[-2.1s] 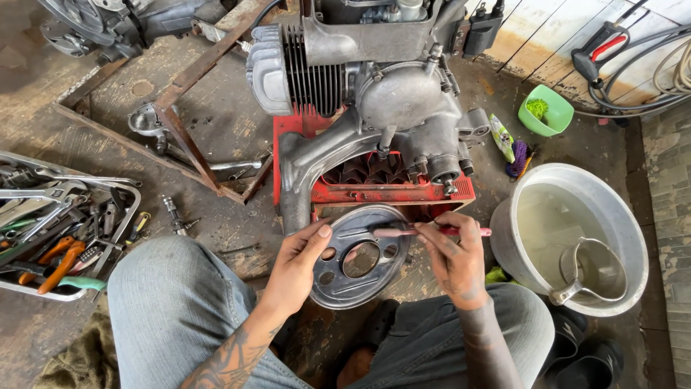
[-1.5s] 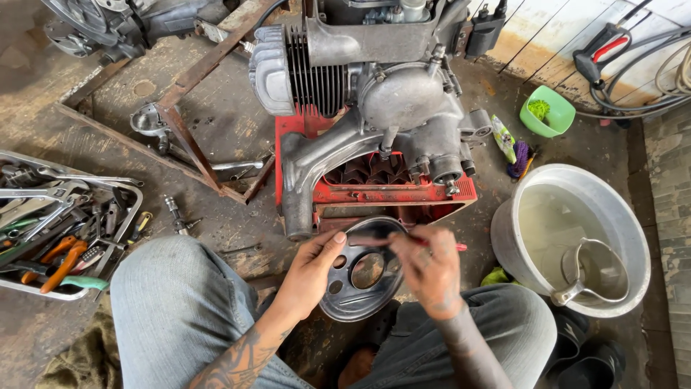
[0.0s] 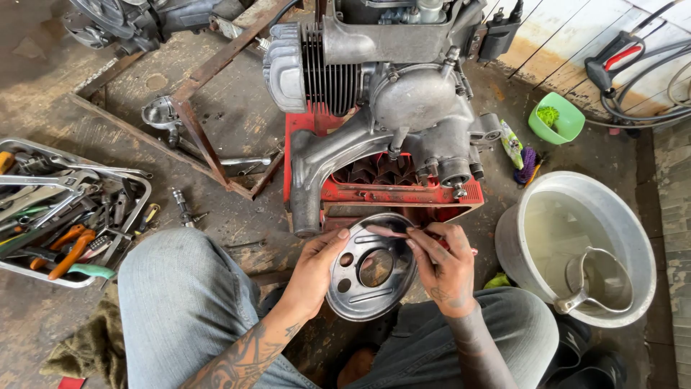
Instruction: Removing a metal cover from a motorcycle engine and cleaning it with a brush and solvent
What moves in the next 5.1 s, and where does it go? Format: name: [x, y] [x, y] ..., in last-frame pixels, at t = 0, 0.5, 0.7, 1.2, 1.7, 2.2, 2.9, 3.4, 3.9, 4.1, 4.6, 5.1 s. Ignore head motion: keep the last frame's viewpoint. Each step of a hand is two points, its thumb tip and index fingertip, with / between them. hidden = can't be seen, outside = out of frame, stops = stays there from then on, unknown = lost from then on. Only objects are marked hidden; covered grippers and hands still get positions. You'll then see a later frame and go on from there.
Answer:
round metal cover plate with holes: [371, 267] [352, 236] [324, 206] [329, 211] [339, 214] [336, 217] [367, 281] [313, 205] [368, 265] [375, 268] [329, 211] [375, 275]
pink-handled brush: [419, 239] [426, 223] [405, 240] [397, 246] [417, 224] [392, 236] [420, 238] [402, 248] [392, 252] [421, 234] [406, 255] [412, 247]
left hand: [341, 236]/[358, 239] [311, 208]/[335, 211] [266, 194]/[290, 191] [267, 199]/[288, 189] [279, 205]/[302, 190] [279, 198]/[300, 188] [344, 235]/[353, 247] [254, 192]/[281, 182] [327, 234]/[350, 238] [330, 232]/[351, 231] [269, 193]/[296, 193] [345, 235]/[361, 242]
right hand: [402, 249]/[402, 234] [426, 227]/[424, 216] [407, 243]/[404, 236] [397, 251]/[394, 243] [414, 237]/[411, 226] [398, 241]/[395, 233] [406, 243]/[402, 229] [395, 248]/[393, 242] [380, 258]/[375, 243] [407, 238]/[410, 223] [399, 255]/[396, 252] [405, 245]/[401, 233]

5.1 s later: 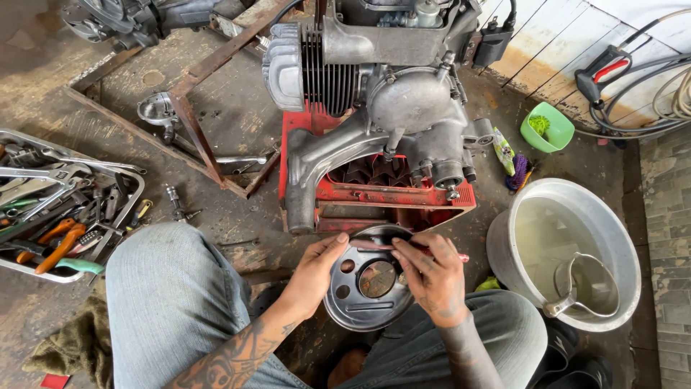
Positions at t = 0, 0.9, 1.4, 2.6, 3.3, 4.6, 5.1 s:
round metal cover plate with holes: [371, 278] [356, 273] [337, 235] [322, 221] [340, 237] [358, 258] [355, 260]
pink-handled brush: [408, 251] [374, 274] [419, 234] [413, 249] [414, 231] [411, 237] [424, 230]
left hand: [343, 237]/[358, 244] [339, 241]/[356, 247] [292, 210]/[317, 200] [272, 203]/[298, 194] [293, 212]/[316, 205] [325, 225]/[341, 227] [324, 227]/[342, 227]
right hand: [401, 248]/[398, 236] [383, 258]/[381, 245] [415, 239]/[417, 229] [409, 251]/[408, 244] [408, 239]/[411, 228] [398, 244]/[399, 230] [411, 233]/[414, 219]

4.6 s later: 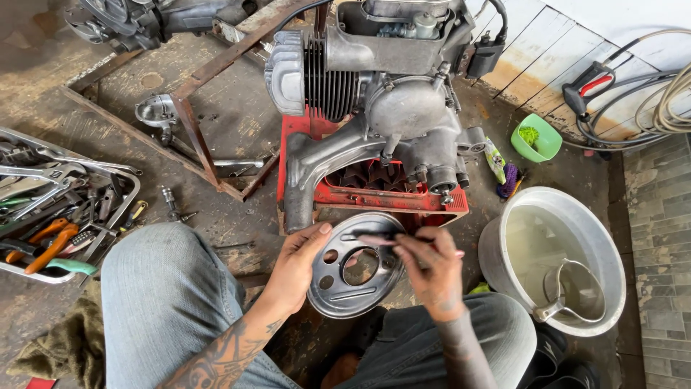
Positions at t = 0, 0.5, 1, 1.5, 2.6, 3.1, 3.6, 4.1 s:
round metal cover plate with holes: [356, 265] [354, 267] [354, 271] [315, 213] [339, 240] [354, 248] [354, 262] [357, 282]
pink-handled brush: [408, 245] [421, 239] [398, 252] [399, 238] [414, 241] [392, 244] [414, 246] [401, 251]
left hand: [325, 231]/[341, 234] [324, 233]/[342, 234] [335, 235]/[347, 235] [264, 195]/[288, 191] [298, 212]/[321, 211] [303, 223]/[329, 226] [324, 231]/[341, 238] [337, 239]/[349, 257]
right hand: [395, 252]/[397, 238] [408, 241]/[411, 228] [389, 250]/[389, 237] [394, 241]/[394, 234] [411, 241]/[413, 236] [395, 247]/[396, 241] [397, 247]/[397, 236] [392, 252]/[395, 239]

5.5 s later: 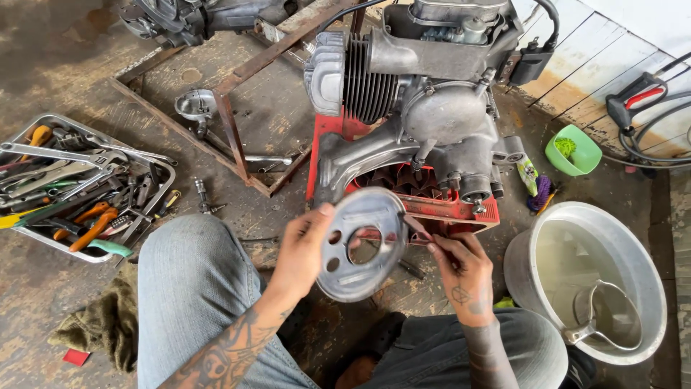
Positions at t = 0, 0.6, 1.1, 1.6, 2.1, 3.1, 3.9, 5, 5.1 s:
round metal cover plate with holes: [361, 244] [375, 266] [364, 251] [360, 235] [364, 228] [359, 224] [381, 260] [381, 276] [371, 256]
pink-handled brush: [434, 241] [388, 290] [439, 243] [389, 282] [393, 273] [433, 250] [426, 251] [441, 245] [443, 239]
left hand: [330, 212]/[352, 225] [349, 228]/[368, 229] [334, 217]/[356, 214] [321, 213]/[337, 195] [321, 212]/[338, 195] [303, 209]/[325, 192] [343, 231]/[360, 219] [354, 239]/[371, 236] [338, 228]/[355, 219]
right hand: [430, 249]/[435, 238] [377, 295]/[375, 284] [437, 252]/[442, 242] [380, 286]/[376, 272] [389, 276]/[390, 265] [420, 255]/[425, 242] [427, 258]/[428, 242] [435, 251]/[436, 237] [442, 247]/[444, 234]

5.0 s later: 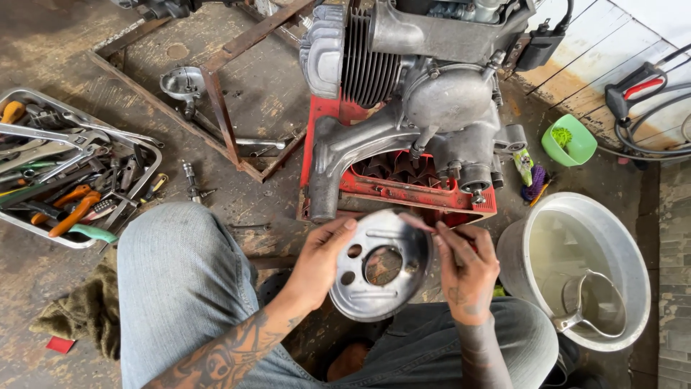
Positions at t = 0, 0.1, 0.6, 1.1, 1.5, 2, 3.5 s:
round metal cover plate with holes: [379, 265] [370, 244] [340, 200] [351, 211] [376, 253] [384, 274] [396, 250]
pink-handled brush: [441, 233] [443, 228] [415, 245] [386, 269] [402, 273] [437, 249] [478, 249]
left hand: [352, 227]/[369, 224] [335, 215]/[353, 206] [276, 187]/[299, 176] [299, 196]/[318, 180] [342, 217]/[359, 216] [360, 231]/[375, 241] [390, 272]/[396, 235]
right hand: [434, 239]/[436, 225] [442, 236]/[444, 222] [407, 255]/[404, 245] [385, 269]/[383, 257] [392, 275]/[387, 263] [423, 253]/[425, 238] [431, 261]/[430, 252]

